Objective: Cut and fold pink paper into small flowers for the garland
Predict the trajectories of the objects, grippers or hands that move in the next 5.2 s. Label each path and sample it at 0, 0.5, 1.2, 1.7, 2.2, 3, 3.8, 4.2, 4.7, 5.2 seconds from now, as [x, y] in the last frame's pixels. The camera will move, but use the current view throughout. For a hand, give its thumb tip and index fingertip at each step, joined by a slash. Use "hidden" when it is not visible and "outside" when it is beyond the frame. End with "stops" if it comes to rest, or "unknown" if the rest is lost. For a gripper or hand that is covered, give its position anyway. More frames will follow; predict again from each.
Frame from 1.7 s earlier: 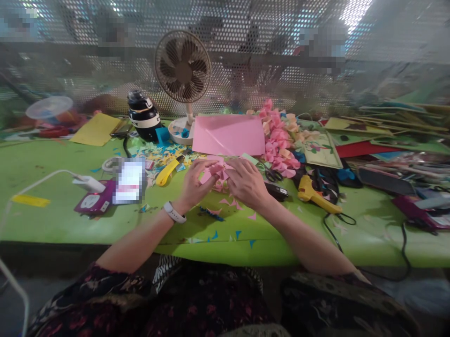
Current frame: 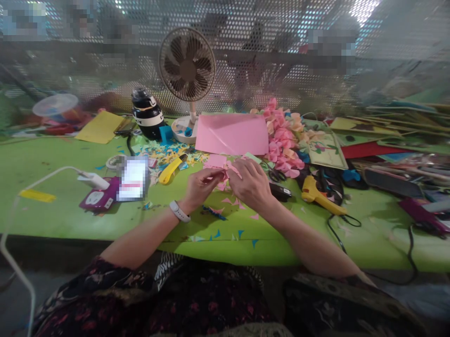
left hand: [222, 176]/[225, 173] [223, 177]/[228, 174] [224, 176]/[228, 172] [224, 175]/[225, 166] [220, 170]/[216, 159] [219, 173]/[218, 166] [215, 169]/[217, 161] [217, 167]/[219, 164] [214, 163]/[216, 158] [219, 171]/[220, 164]

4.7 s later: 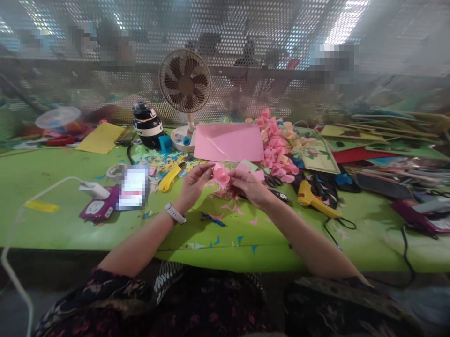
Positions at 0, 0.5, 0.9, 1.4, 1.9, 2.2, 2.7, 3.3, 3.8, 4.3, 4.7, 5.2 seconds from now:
pink paper flower: [221, 176] [223, 181] [226, 186] [224, 179] [224, 180] [224, 180] [223, 181] [221, 183] [221, 183] [221, 183] [222, 183] [221, 175]
left hand: [212, 171]/[214, 166] [217, 178]/[218, 171] [222, 186]/[224, 181] [218, 179]/[220, 178] [220, 181]/[220, 179] [220, 181]/[221, 179] [222, 183]/[223, 180] [215, 183]/[221, 179] [216, 183]/[222, 180] [216, 185]/[219, 183] [218, 185]/[217, 185] [217, 187]/[221, 181]
right hand: [223, 179]/[226, 181] [227, 183]/[226, 183] [230, 180]/[226, 178] [238, 179]/[228, 173] [235, 177]/[228, 173] [236, 177]/[227, 175] [232, 181]/[224, 178] [231, 181]/[224, 179] [230, 180]/[224, 181] [228, 183]/[223, 184] [224, 184]/[220, 187] [223, 186]/[218, 185]

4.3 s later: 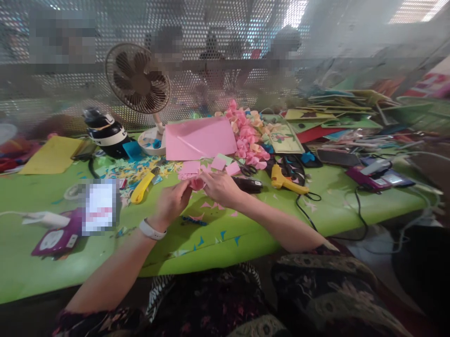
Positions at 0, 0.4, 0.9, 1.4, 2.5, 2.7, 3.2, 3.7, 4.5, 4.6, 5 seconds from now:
left hand: [191, 186]/[195, 183] [192, 185]/[193, 185] [192, 187]/[196, 180] [191, 184]/[194, 184] [193, 185]/[195, 183] [195, 186]/[198, 181] [197, 198]/[197, 175] [196, 183]/[192, 167] [191, 179]/[195, 176] [193, 178]/[194, 181] [192, 180]/[190, 185]
right hand: [204, 181]/[200, 183] [200, 183]/[196, 186] [199, 185]/[195, 184] [202, 183]/[200, 187] [198, 183]/[197, 188] [202, 183]/[202, 188] [197, 199]/[185, 188] [198, 178]/[192, 183] [201, 178]/[203, 181] [201, 179]/[204, 181] [202, 179]/[199, 174]

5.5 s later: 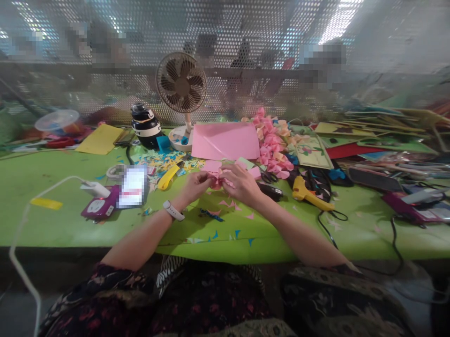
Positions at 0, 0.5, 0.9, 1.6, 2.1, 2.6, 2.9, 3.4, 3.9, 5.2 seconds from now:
pink paper flower: [217, 178] [217, 174] [215, 177] [219, 176] [215, 175] [207, 169] [211, 171] [215, 170] [228, 175] [229, 173]
small pink paper square: [255, 172] [255, 172] [255, 172] [255, 172] [255, 172] [255, 172] [255, 172] [255, 161] [254, 161] [202, 163]
left hand: [217, 180]/[213, 186] [220, 176]/[219, 178] [215, 176]/[216, 177] [218, 178]/[217, 177] [216, 174]/[208, 181] [207, 170]/[203, 176] [209, 173]/[205, 178] [210, 173]/[211, 175] [224, 176]/[223, 180] [204, 169]/[201, 169]
right hand: [223, 181]/[218, 180] [225, 178]/[219, 178] [223, 179]/[216, 179] [226, 178]/[219, 166] [233, 170]/[229, 158] [259, 170]/[259, 169] [257, 171]/[254, 169] [256, 161]/[252, 156] [251, 163]/[248, 158] [213, 213]/[210, 214]

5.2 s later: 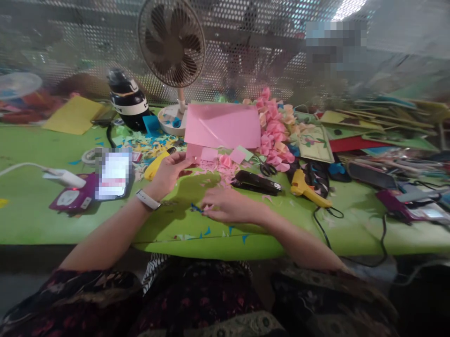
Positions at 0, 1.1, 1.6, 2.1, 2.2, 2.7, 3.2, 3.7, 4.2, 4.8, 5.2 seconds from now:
small pink paper square: [194, 154] [195, 158] [188, 155] [175, 148] [175, 148] [180, 152] stops
black-handled scissors: [265, 167] hidden [259, 146] [213, 171] [211, 172] stops
left hand: [198, 158]/[194, 157] [203, 165]/[197, 162] [201, 161]/[192, 164] [194, 154]/[188, 158] [194, 155]/[187, 158] [198, 159]/[193, 161] stops

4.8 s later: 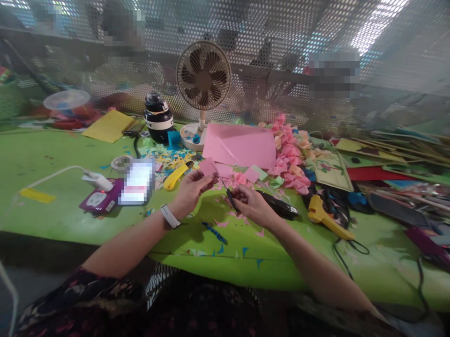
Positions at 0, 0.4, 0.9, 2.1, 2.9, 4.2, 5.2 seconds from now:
small pink paper square: [208, 168] [208, 168] [208, 168] [207, 167] [207, 170] [209, 172] [206, 182]
left hand: [218, 175]/[213, 173] [218, 175]/[212, 173] [218, 175]/[212, 173] [218, 175]/[213, 171] [210, 166]/[206, 171] [215, 171]/[211, 176] [211, 176]/[210, 164]
right hand: [223, 199]/[232, 200] [223, 199]/[232, 201] [223, 199]/[233, 200] [223, 198]/[232, 201] [222, 199]/[232, 202] [222, 198]/[233, 201] [235, 187]/[232, 199]

